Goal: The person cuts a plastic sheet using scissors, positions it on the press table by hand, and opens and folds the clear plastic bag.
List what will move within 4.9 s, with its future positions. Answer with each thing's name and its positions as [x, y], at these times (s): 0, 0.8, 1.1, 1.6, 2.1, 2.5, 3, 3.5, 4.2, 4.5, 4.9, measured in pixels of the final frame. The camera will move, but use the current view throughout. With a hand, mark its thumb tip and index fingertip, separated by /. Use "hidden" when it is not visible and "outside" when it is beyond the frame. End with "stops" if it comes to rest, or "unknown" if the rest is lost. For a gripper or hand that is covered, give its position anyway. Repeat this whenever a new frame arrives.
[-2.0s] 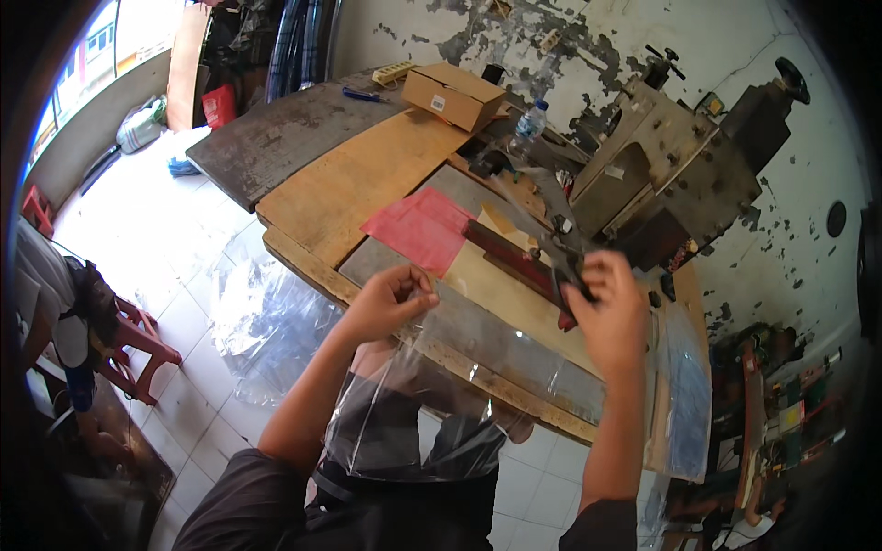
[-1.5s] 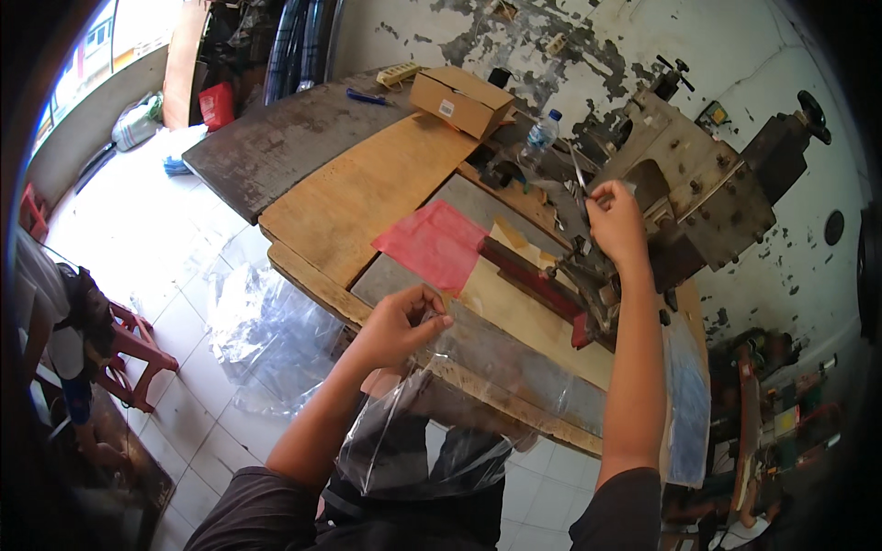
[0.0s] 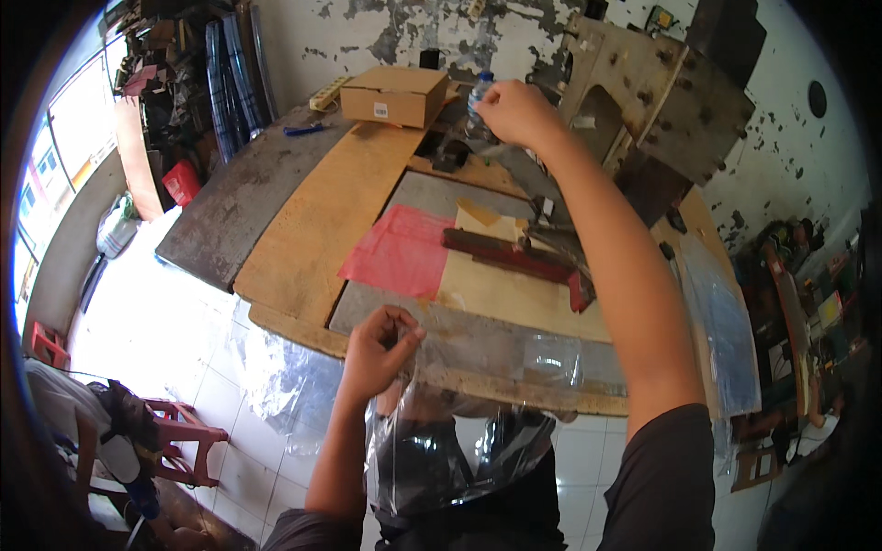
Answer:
clear plastic bag: [462, 420] [543, 458] [679, 398] [664, 437] [653, 437] [577, 454] [585, 435] [577, 431] [570, 431] [587, 430] [608, 416]
left hand: [420, 333]/[411, 329] [491, 298]/[505, 279] [575, 371]/[588, 356] [582, 446]/[663, 440] [622, 517]/[656, 470] [624, 482]/[643, 470] [616, 474]/[626, 458] [602, 429]/[620, 432] [597, 441]/[605, 436] [597, 441]/[612, 416] [609, 411]/[609, 405]
right hand: [476, 109]/[490, 109] [577, 498]/[583, 484] [749, 424]/[749, 391] [727, 441]/[730, 409] [708, 455]/[713, 436] [631, 494]/[631, 482] [601, 478]/[635, 411] [602, 470]/[626, 415] [605, 459]/[627, 424] [625, 433]/[644, 405] [648, 423]/[666, 389]

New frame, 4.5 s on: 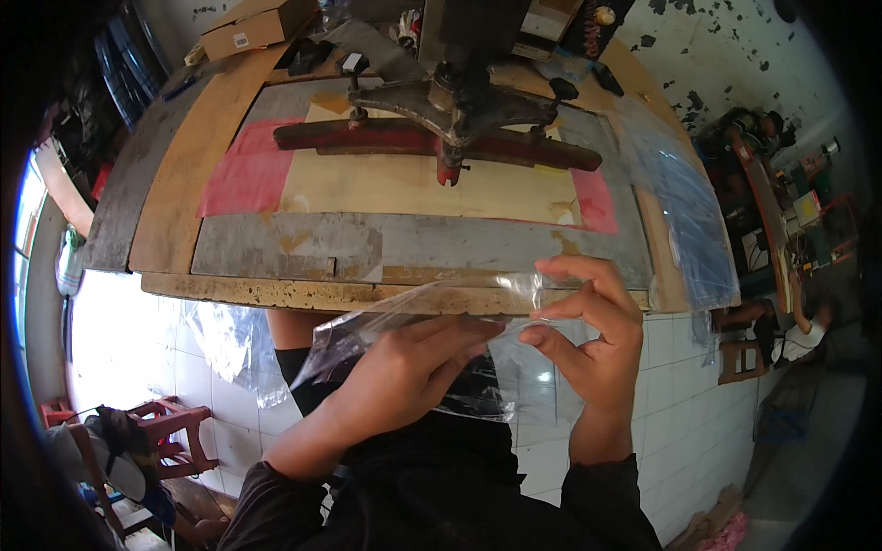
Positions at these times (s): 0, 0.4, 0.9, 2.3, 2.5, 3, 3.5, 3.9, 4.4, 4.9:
clear plastic bag: [455, 347] [460, 329] [461, 346] [485, 360] [484, 355] [492, 348] [494, 348] [495, 347] [501, 327] [458, 337]
left hand: [480, 361]/[496, 324] [466, 321]/[469, 311] [483, 315]/[483, 292] [504, 308]/[497, 297] [512, 309]/[507, 288] [505, 296]/[497, 282] [512, 299]/[501, 286] [515, 294]/[506, 280] [428, 278]/[422, 263] [371, 300]/[375, 287]
right hand: [515, 349]/[537, 307] [532, 339]/[555, 282] [530, 295]/[554, 261] [542, 298]/[554, 281] [538, 299]/[550, 279] [557, 282]/[565, 270] [566, 279]/[573, 269] [567, 276]/[574, 266] [638, 241]/[632, 236] [574, 266]/[572, 268]

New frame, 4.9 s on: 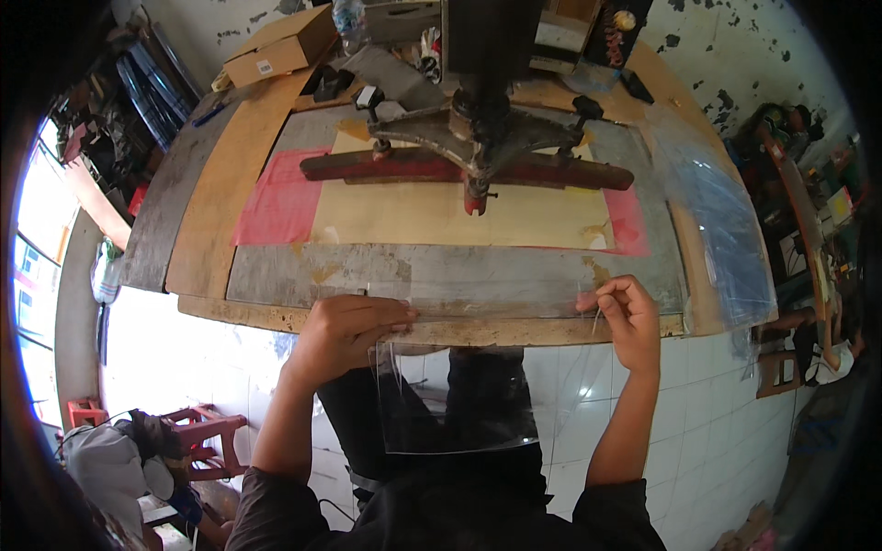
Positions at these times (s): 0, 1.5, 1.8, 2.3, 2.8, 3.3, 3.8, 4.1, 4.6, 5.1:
clear plastic bag: [485, 365] [501, 332] [502, 335] [483, 337] [467, 348] stops
left hand: [400, 329]/[404, 316] [402, 263]/[393, 232] [410, 264]/[399, 226] [405, 270]/[393, 225] [412, 278]/[416, 246] [416, 278]/[421, 266] [414, 276]/[422, 275] [414, 277]/[422, 285] [413, 277]/[422, 279] [414, 279]/[417, 277]
right hand: [604, 292]/[603, 294] [361, 414]/[369, 328] [330, 419]/[325, 339] [423, 306]/[433, 254] [446, 270]/[457, 268] [445, 264]/[456, 264] [444, 278]/[457, 269] [443, 278]/[456, 269] [444, 279]/[459, 270] [424, 277]/[437, 270]

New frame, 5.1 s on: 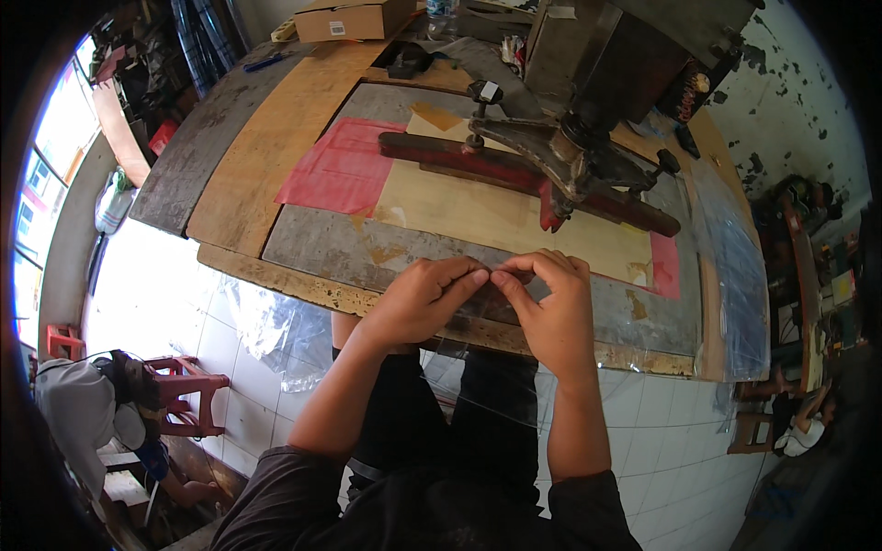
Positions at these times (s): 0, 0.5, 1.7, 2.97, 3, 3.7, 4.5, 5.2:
clear plastic bag: [524, 358] [521, 358] [512, 348] [544, 355] [544, 355] [548, 344] [549, 346] [534, 345]
left hand: [481, 278]/[479, 276] [480, 275]/[481, 272] [469, 260]/[473, 267] [442, 242]/[449, 252] stops
right hand: [494, 279]/[507, 274] [491, 283]/[504, 277] [536, 313]/[556, 269] [647, 341]/[650, 337] [651, 337]/[653, 333] [671, 308]/[669, 303] [672, 300]/[674, 284] [650, 280]/[650, 279]

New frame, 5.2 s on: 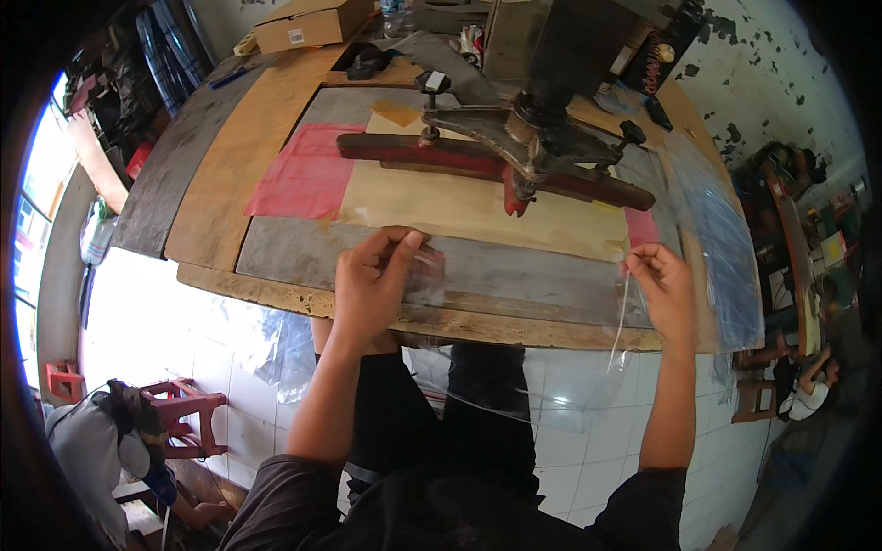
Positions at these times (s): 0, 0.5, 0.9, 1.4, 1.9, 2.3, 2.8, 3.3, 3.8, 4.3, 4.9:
clear plastic bag: [513, 333] [510, 343] [509, 358] [503, 354] [509, 344] [500, 301] stops
left hand: [415, 236]/[420, 241] [411, 265]/[412, 265] [400, 317]/[402, 319] [403, 333]/[402, 330] [390, 240]/[388, 246] [406, 192]/[400, 185] [406, 193]/[403, 190] [408, 201]/[402, 195] [404, 203]/[398, 203] [398, 204]/[398, 193] [401, 222]/[406, 202]
right hand: [629, 258]/[629, 257] [624, 290]/[623, 293] [617, 331]/[618, 328] [606, 339]/[608, 346] [616, 260]/[616, 258] [582, 219]/[590, 217] [585, 226]/[590, 217] [585, 223]/[589, 218] [587, 223]/[587, 220] [585, 225]/[583, 217] [583, 238]/[586, 220]

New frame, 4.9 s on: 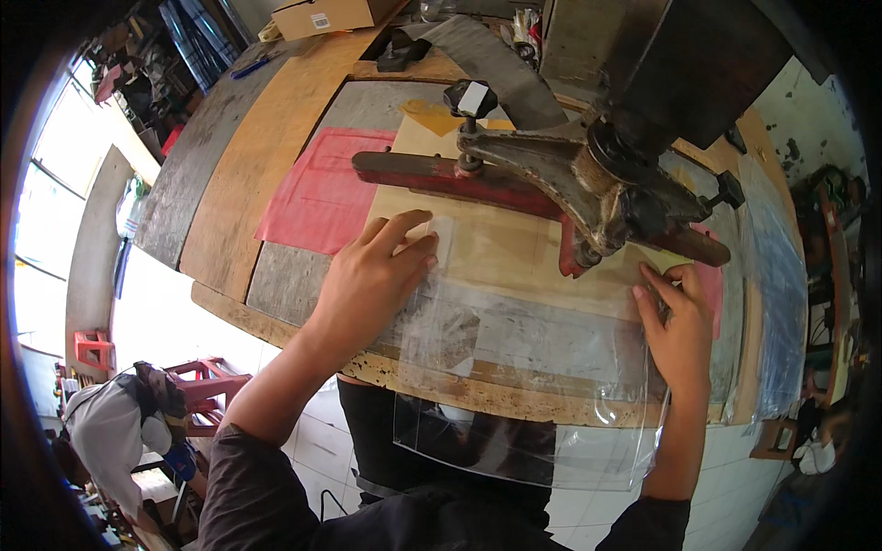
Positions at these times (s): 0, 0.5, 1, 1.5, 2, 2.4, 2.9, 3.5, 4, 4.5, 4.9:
clear plastic bag: [531, 365] [527, 361] [526, 358] [540, 352] [543, 351] [551, 350] [552, 352] [553, 350] [550, 349] [552, 351] [546, 345]
left hand: [426, 262]/[433, 238] [421, 272]/[427, 246] [428, 283]/[428, 244] [430, 271]/[430, 236] [436, 265]/[436, 229] [440, 264]/[440, 228] [438, 262]/[451, 230] [443, 267]/[451, 234] [443, 268]/[450, 235] [445, 266]/[456, 229] [453, 265]/[459, 229]
right hand: [640, 292]/[647, 268] [637, 304]/[646, 271] [636, 306]/[647, 273] [638, 295]/[651, 270] [641, 289]/[651, 265] [644, 286]/[655, 262] [643, 287]/[651, 265] [650, 310]/[639, 275] [640, 317]/[636, 278] [644, 314]/[642, 275] [648, 313]/[643, 275]

